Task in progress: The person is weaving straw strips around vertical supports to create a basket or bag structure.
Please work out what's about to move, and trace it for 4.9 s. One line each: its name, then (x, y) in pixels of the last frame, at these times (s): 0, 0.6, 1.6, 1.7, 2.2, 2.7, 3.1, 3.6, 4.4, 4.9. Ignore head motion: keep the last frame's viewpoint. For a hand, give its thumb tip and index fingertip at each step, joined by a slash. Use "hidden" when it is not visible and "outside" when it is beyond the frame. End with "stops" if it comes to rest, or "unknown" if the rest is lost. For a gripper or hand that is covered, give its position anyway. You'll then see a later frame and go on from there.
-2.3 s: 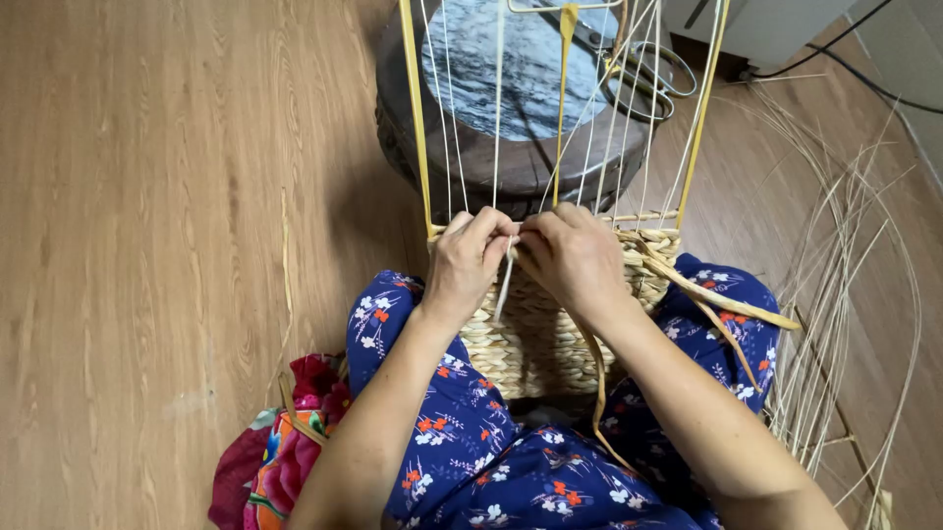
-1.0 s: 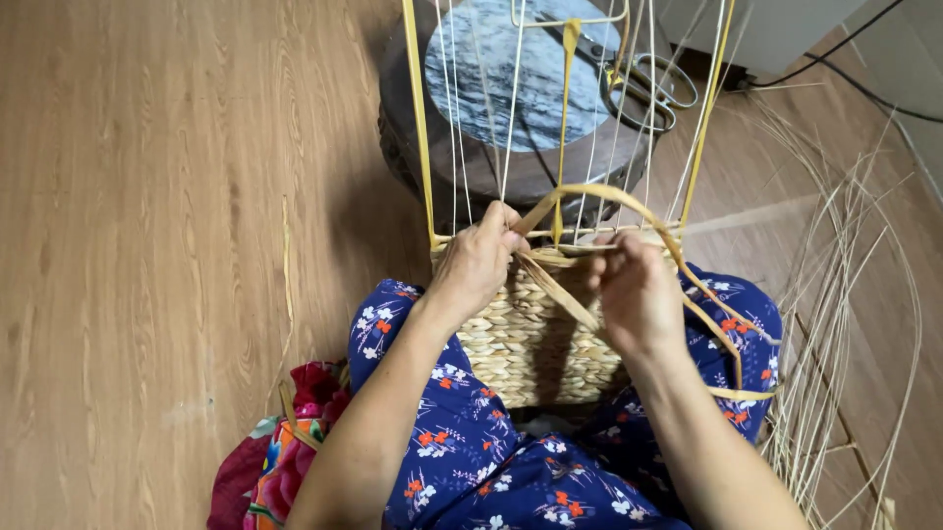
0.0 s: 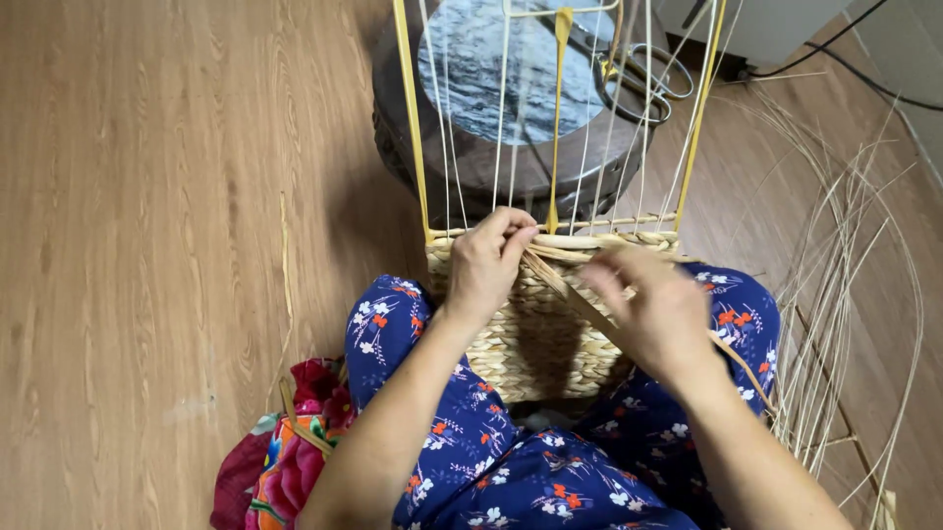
long straw weaving strip: (648, 256) (631, 241) (590, 246) (577, 241) (655, 208) (678, 270) (627, 203) (636, 274) (620, 265) (521, 266)
left hand: (532, 227)/(527, 222) (541, 239)/(536, 233) (545, 261)/(550, 227) (554, 262)/(552, 235) (545, 274)/(537, 260) (547, 287)/(538, 269) (552, 275)/(541, 247) (561, 255)/(538, 257) (552, 245)/(535, 240) (542, 252)/(530, 241)
right hand: (593, 259)/(609, 249) (630, 234)/(658, 225) (597, 258)/(592, 237) (603, 240)/(589, 215) (583, 212)/(569, 203) (553, 262)/(539, 228) (594, 245)/(578, 229) (591, 194)/(589, 182) (561, 226)/(542, 226) (569, 214)/(570, 202)

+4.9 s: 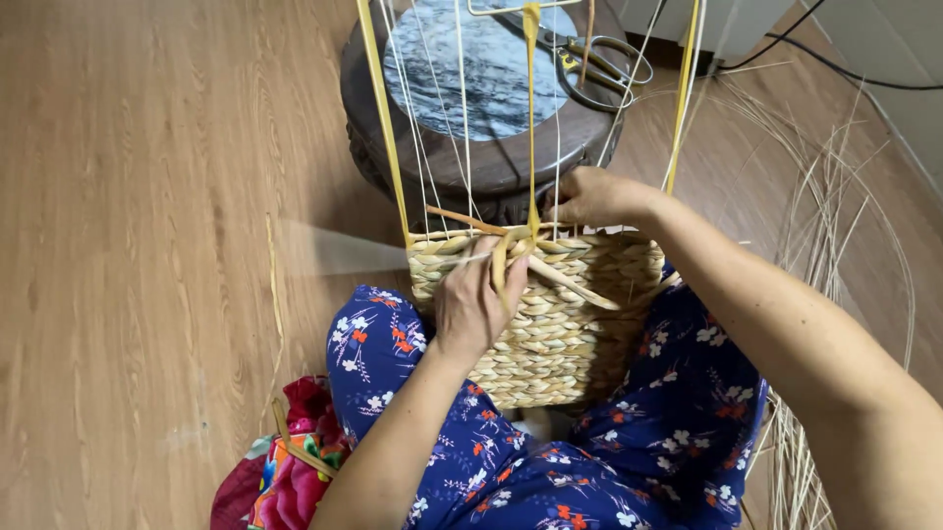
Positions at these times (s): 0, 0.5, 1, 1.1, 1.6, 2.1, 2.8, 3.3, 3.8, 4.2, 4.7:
long straw weaving strip: (504, 272) (510, 287) (557, 301) (563, 199) (561, 204) hidden hidden hidden hidden hidden hidden
left hand: (521, 256)/(509, 245) (529, 251)/(513, 242) (523, 251)/(511, 246) (517, 249)/(507, 245) (518, 243)/(510, 237) (518, 248)/(521, 243) (524, 246)/(523, 241) (521, 240)/(520, 234) (510, 236)/(508, 217) (483, 247)/(502, 224) (521, 234)/(509, 216)
right hand: (549, 219)/(551, 207) (559, 216)/(570, 213) (576, 191)/(601, 194) (594, 192)/(582, 190) (612, 182)/(613, 169) (607, 192)/(613, 177) (626, 177)/(634, 172) (556, 220)/(542, 227) (561, 209)/(562, 209) (556, 225)/(542, 223) (592, 209)/(563, 205)

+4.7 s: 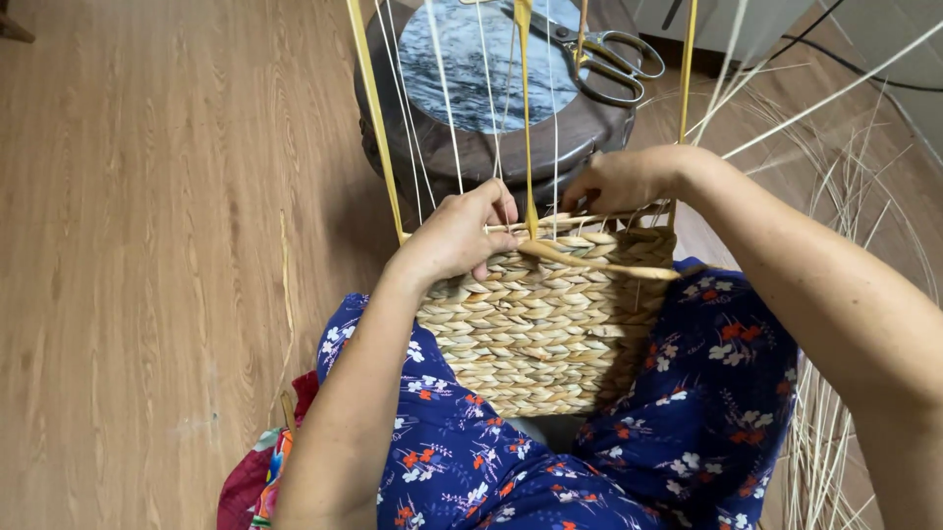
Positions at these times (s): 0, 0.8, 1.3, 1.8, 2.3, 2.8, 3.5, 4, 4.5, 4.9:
long straw weaving strip: hidden hidden hidden (521, 227) (374, 261) (718, 287) (587, 332) (598, 375) (540, 359) (543, 360)
short brown straw strip: hidden hidden hidden hidden hidden hidden (669, 322) (553, 298) (607, 253) (632, 332)
left hand: (518, 241)/(506, 222) (544, 231)/(545, 225) (563, 243)/(552, 238) (495, 236)/(495, 239) (292, 242)/(320, 226) (520, 237)/(529, 228) (526, 264)/(551, 241) (525, 238)/(530, 227) (522, 224)/(523, 215) (547, 237)/(558, 222)
right hand: (596, 214)/(566, 210) (554, 209)/(562, 233) (551, 186)/(536, 206) (634, 223)/(620, 212) (584, 274)/(567, 248) (642, 251)/(617, 245) (737, 337)/(679, 321) (644, 265)/(602, 242) (548, 249)/(559, 241) (635, 205)/(642, 182)

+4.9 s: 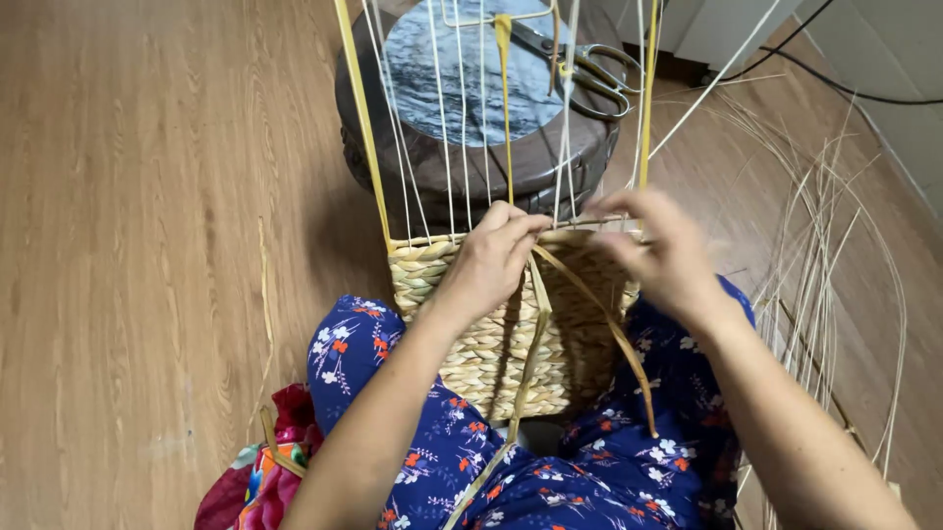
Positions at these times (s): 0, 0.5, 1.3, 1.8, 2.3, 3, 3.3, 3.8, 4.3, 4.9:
long straw weaving strip: (530, 361) (527, 362) (661, 197) (665, 194) (744, 171) (603, 236) (609, 241) (611, 229) (623, 269) (607, 240)
short brown straw strip: (616, 331) (547, 260) (595, 336) (586, 335) (584, 335) (584, 330) (580, 332) (621, 225) (637, 283) (724, 219)
left hand: (533, 240)/(544, 225) (528, 223)/(537, 225) (537, 229)/(535, 221) (539, 221)/(539, 212) (564, 242)/(570, 221) (553, 239)/(540, 222) (560, 224)/(553, 221) (586, 251)/(581, 234) (558, 230)/(562, 215) (572, 228)/(570, 226)
right hand: (618, 209)/(624, 187) (526, 305)/(562, 286) (589, 249)/(580, 243) (642, 206)/(636, 212) (688, 161)/(676, 133) (620, 244)/(656, 229) (609, 261)/(642, 246) (636, 229)/(631, 235) (569, 235)/(569, 195) (622, 232)/(604, 210)

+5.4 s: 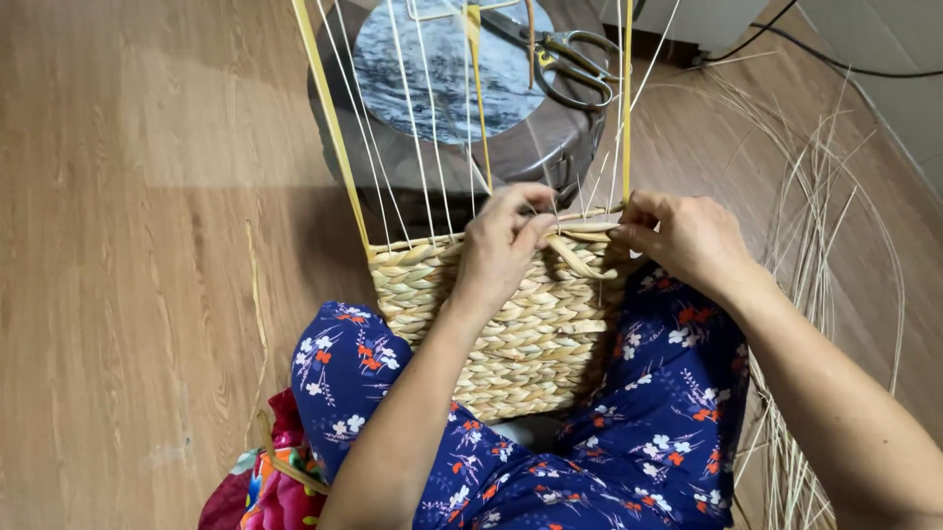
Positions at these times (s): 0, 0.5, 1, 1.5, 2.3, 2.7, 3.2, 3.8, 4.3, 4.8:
long straw weaving strip: (582, 265) (581, 266) (693, 212) (594, 192) (647, 223) (706, 235) (610, 232) (623, 227) (631, 240) (625, 243)
short brown straw strip: (654, 228) (607, 246) hidden hidden (612, 253) (603, 252) (658, 161) (684, 183) (669, 201) (653, 219)
left hand: (552, 218)/(549, 201) (560, 221)/(559, 212) (560, 225)/(557, 214) (562, 207)/(562, 202) (562, 208)/(558, 199) (584, 209)/(578, 203) (591, 208)/(580, 202) (605, 211)/(605, 210) (589, 202)/(589, 189) (606, 205)/(600, 201)
right hand: (619, 235)/(625, 225) (601, 297)/(606, 282) (606, 219)/(597, 210) (611, 240)/(594, 245) (639, 223)/(653, 227) (623, 282)/(636, 250) (633, 232)/(624, 220) (632, 230)/(627, 213) (638, 219)/(653, 214) (646, 279)/(649, 245)

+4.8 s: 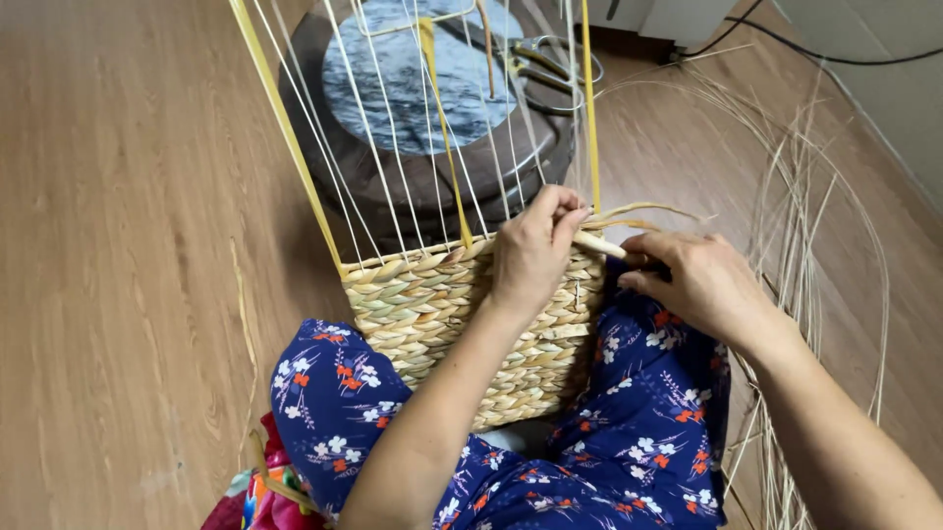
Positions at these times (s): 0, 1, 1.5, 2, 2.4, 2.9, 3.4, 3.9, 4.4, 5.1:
long straw weaving strip: (604, 246) (614, 218) (609, 219) (614, 187) (635, 188) (711, 145) (579, 181) (573, 218) (578, 213) (586, 251)
short brown straw strip: (626, 224) (592, 187) (631, 245) (639, 241) (639, 241) (639, 241) (613, 229) (641, 179) (614, 225) hidden
left hand: (583, 209)/(577, 205) (590, 252)/(583, 237) (589, 253)/(578, 234) (566, 237)/(556, 199) (539, 215)/(535, 194) (626, 231)/(621, 189) (600, 200)/(592, 202) (586, 199)/(586, 191) (591, 172)/(575, 174) (580, 227)/(555, 216)
right hand: (627, 281)/(629, 246) (602, 220)/(607, 202) (595, 217)/(578, 218) (644, 160)/(639, 155) (678, 152)/(665, 143) (858, 48)/(823, 67) (622, 238)/(624, 228) (606, 216)/(614, 199) (608, 214)/(595, 207) (616, 217)/(613, 179)

